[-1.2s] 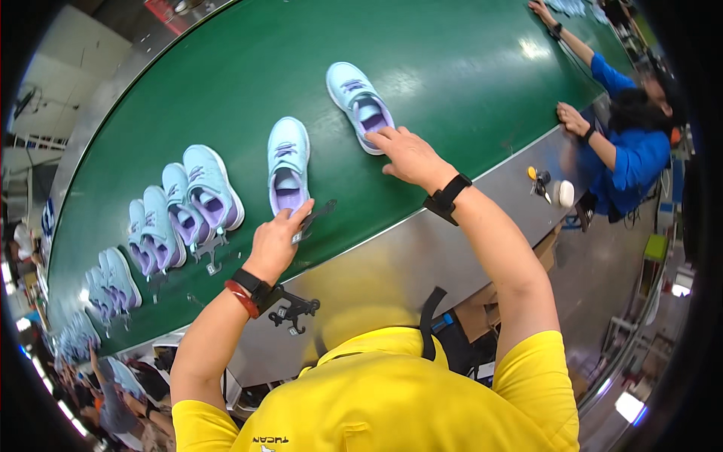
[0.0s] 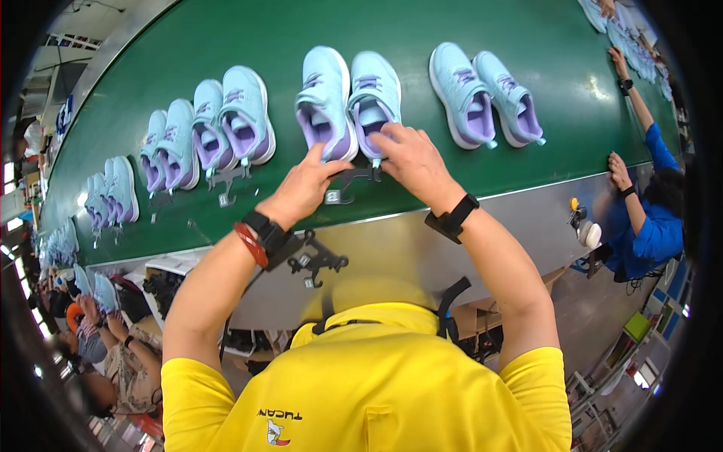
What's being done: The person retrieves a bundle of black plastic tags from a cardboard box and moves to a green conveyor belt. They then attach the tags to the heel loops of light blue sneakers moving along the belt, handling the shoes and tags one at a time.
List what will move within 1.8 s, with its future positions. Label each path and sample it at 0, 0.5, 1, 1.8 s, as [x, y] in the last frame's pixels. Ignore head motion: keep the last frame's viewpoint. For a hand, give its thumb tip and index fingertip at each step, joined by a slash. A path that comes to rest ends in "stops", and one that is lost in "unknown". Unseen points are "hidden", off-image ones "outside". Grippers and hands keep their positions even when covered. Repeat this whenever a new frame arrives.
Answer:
light blue sneaker: [325, 104] [331, 89] [330, 107] [330, 107]
black plastic hanger tag: [352, 181] [371, 181] hidden hidden
black plastic hanger tag: [319, 254] [331, 254] [513, 177] [509, 158]
left hand: [321, 180]/[350, 161] [368, 135]/[394, 126] [462, 146]/[469, 135] [455, 148]/[459, 142]
right hand: [397, 162]/[388, 140] [333, 258]/[338, 250] [491, 186]/[483, 183] [489, 171]/[479, 172]

